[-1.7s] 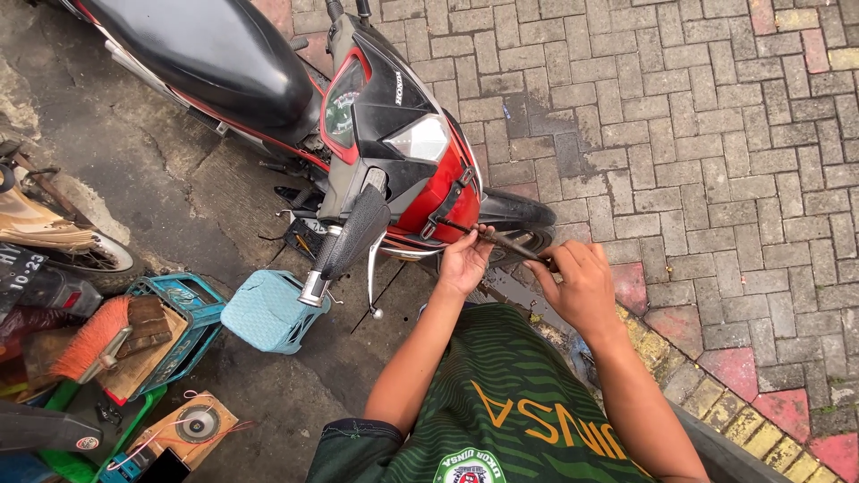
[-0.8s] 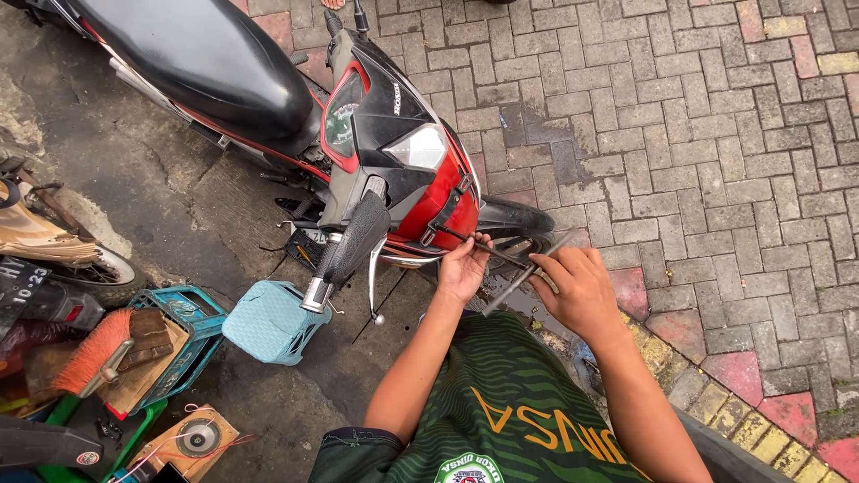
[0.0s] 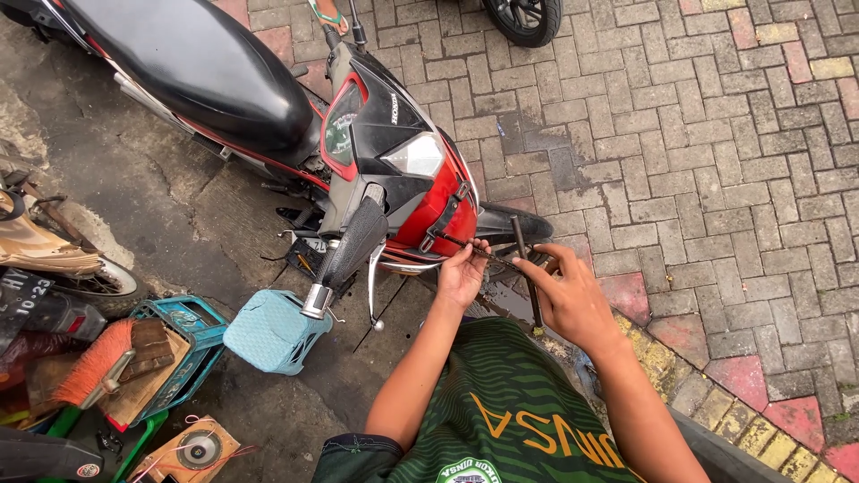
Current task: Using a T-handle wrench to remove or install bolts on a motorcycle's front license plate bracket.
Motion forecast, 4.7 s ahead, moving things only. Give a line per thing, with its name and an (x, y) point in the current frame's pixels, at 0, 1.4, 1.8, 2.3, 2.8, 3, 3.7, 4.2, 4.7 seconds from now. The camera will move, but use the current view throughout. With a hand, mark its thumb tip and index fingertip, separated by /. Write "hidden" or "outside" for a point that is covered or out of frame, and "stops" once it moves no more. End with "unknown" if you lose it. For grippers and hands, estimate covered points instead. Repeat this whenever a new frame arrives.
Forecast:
right hand: (541, 278)/(520, 261) (543, 273)/(525, 260) (538, 273)/(527, 255) (533, 273)/(528, 258) (534, 265)/(521, 248) (540, 267)/(518, 245) (520, 270)/(534, 273) (535, 267)/(519, 256) (521, 273)/(530, 269)

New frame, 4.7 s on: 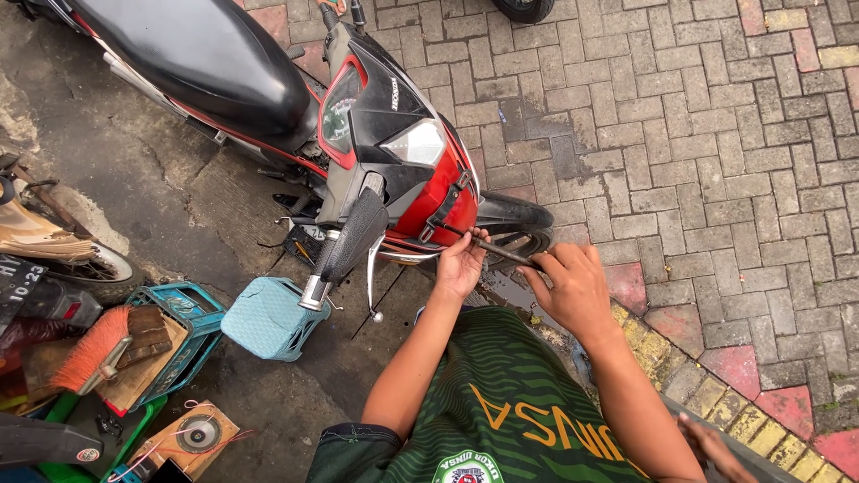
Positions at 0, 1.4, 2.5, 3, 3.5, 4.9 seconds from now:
right hand: (526, 266)/(535, 261) (526, 261)/(536, 252) (520, 259)/(531, 230) (536, 262)/(513, 245) (523, 263)/(531, 255) (517, 265)/(532, 231)

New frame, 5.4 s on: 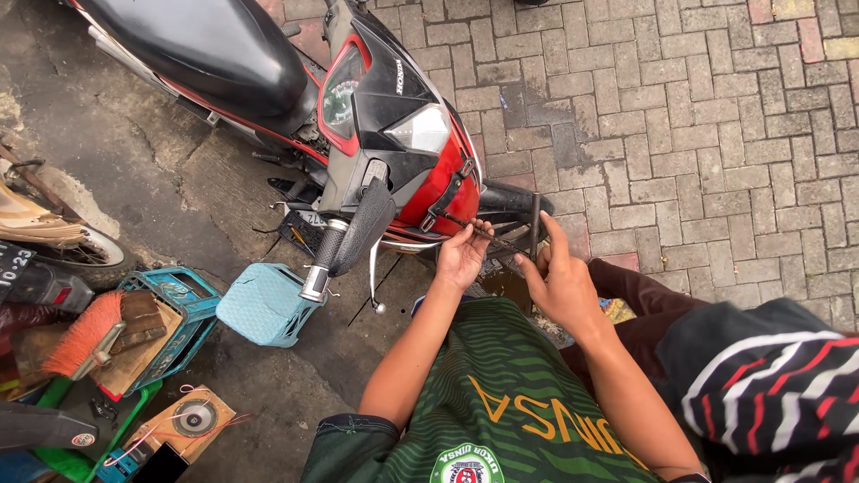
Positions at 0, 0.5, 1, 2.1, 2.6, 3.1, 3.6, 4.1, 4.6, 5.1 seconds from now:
right hand: (524, 259)/(543, 218) (550, 248)/(512, 220) (523, 275)/(513, 252) (508, 253)/(518, 241) (522, 246)/(532, 251) (525, 246)/(537, 265) (520, 246)/(529, 268) (519, 264)/(530, 246) (516, 261)/(530, 249) (518, 258)/(528, 253)

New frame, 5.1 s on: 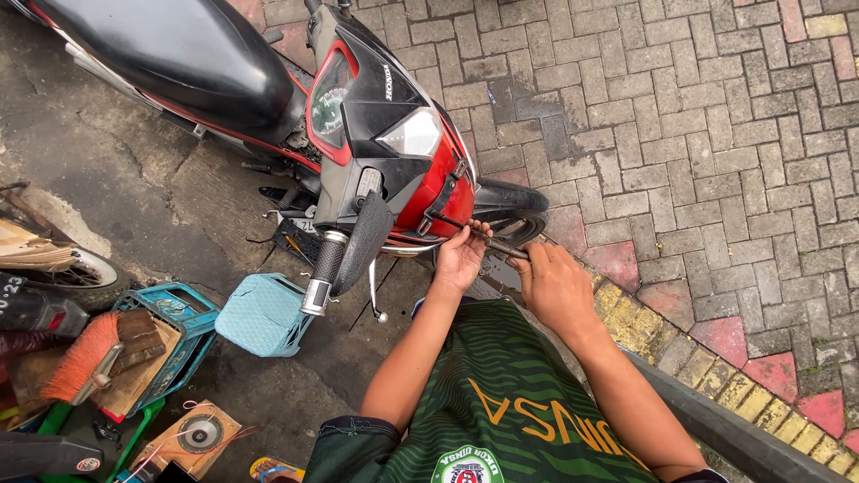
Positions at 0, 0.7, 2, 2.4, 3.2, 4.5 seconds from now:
dark metal T-handle wrench: (503, 247) (488, 251) (492, 245) (492, 243) (498, 241) (562, 246)
left hand: (469, 227)/(473, 219) (435, 216)/(445, 216) (424, 215)/(429, 224) stops
right hand: (516, 259)/(526, 252) (500, 262)/(498, 252) (512, 260)/(510, 252) (512, 255)/(511, 256) (525, 256)/(518, 250) (592, 271)/(587, 269)

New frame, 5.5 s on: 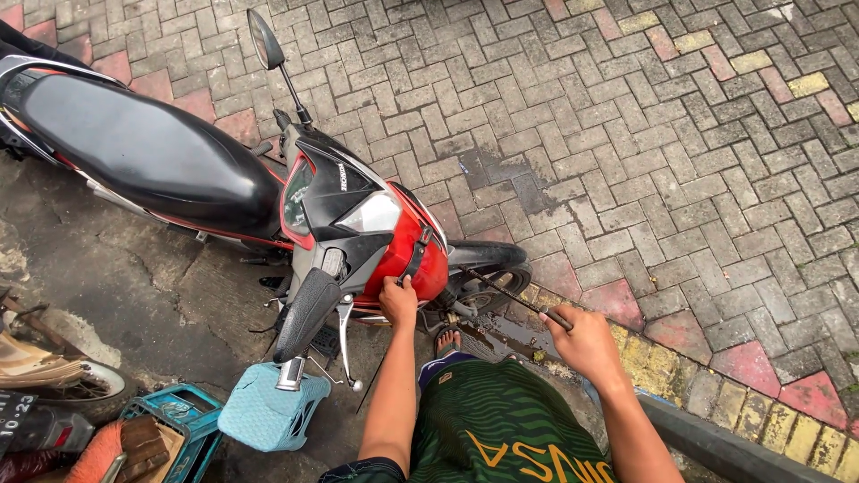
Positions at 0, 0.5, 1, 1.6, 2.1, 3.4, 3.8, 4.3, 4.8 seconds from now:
dark metal T-handle wrench: (523, 302) (516, 302) (506, 304) (493, 311) (476, 306) (460, 304) stops
right hand: (546, 321)/(543, 322) (542, 322)/(536, 320) (533, 325)/(529, 324) (518, 326)/(518, 322) (503, 322)/(505, 315) (484, 315)/(487, 313) (480, 314)/(481, 308) (479, 312)/(478, 304) (476, 308)/(484, 308)

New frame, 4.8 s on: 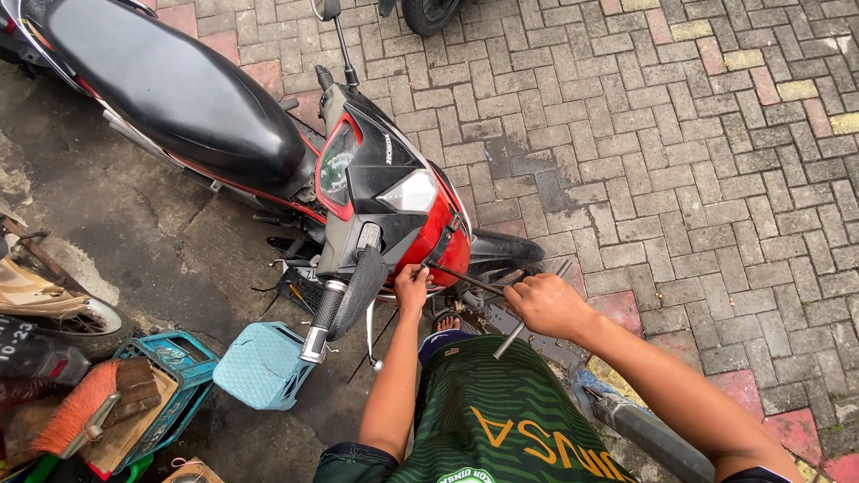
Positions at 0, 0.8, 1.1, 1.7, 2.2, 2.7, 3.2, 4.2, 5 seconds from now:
dark metal T-handle wrench: (489, 288) (489, 287) (489, 288) (489, 288) (516, 286) (555, 303) (545, 294) (515, 273) (510, 264)
right hand: (510, 299)/(518, 300) (509, 300)/(516, 300) (508, 301)/(513, 302) (508, 298)/(513, 299) (541, 305)/(542, 300) (584, 326)/(584, 322) (574, 313)/(573, 310) (539, 288)/(539, 287) (529, 277)/(531, 274)

